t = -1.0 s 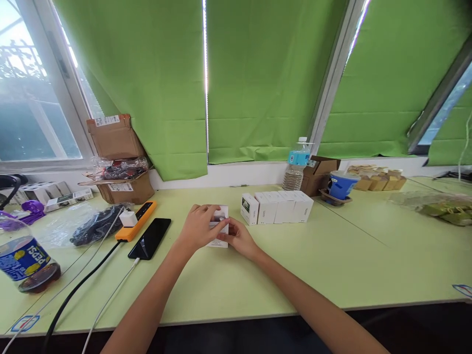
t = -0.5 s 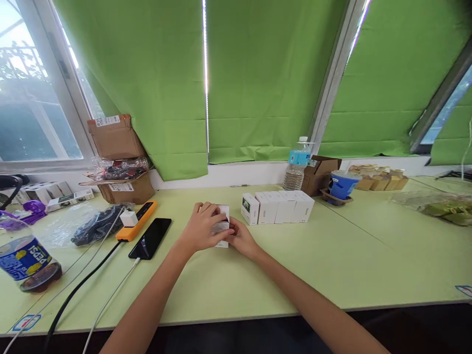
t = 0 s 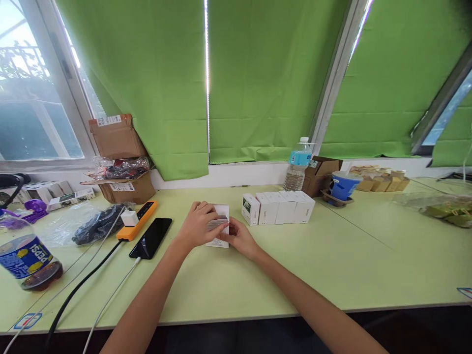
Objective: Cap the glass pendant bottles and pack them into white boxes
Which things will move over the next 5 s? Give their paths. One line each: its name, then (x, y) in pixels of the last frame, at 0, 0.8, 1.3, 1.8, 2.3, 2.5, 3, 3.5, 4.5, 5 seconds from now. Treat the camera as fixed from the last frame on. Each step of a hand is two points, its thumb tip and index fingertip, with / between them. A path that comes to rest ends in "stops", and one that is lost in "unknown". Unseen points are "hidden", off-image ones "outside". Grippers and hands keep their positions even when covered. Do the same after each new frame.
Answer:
left hand: (226, 225)/(222, 223) (222, 228)/(220, 219) (222, 229)/(224, 221) (215, 213)/(215, 206) (218, 214)/(217, 209) (217, 213)/(214, 213) (218, 213)/(213, 207) (220, 215)/(212, 208) (221, 218)/(219, 213) (217, 214)/(218, 216)
right hand: (218, 236)/(220, 227) (223, 235)/(221, 223) (222, 235)/(222, 224) (223, 233)/(224, 222) (230, 226)/(227, 213) (231, 223)/(234, 217) (231, 223)/(232, 214) (231, 222)/(233, 214) (232, 221)/(233, 213) (234, 218)/(230, 217)

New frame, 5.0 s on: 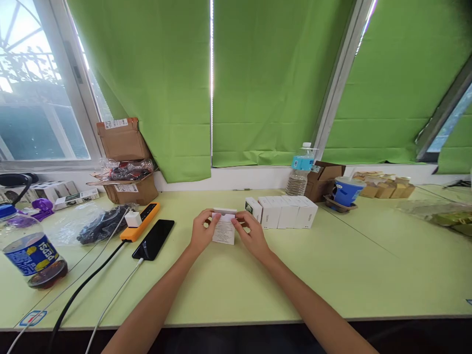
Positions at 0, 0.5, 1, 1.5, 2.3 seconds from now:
small white cardboard box: (224, 227) (224, 230) (224, 230) (224, 231) (236, 218)
right hand: (236, 222)/(233, 221) (237, 222)/(230, 214) (234, 224)/(229, 215) (235, 222)/(228, 215) (239, 217)/(242, 213)

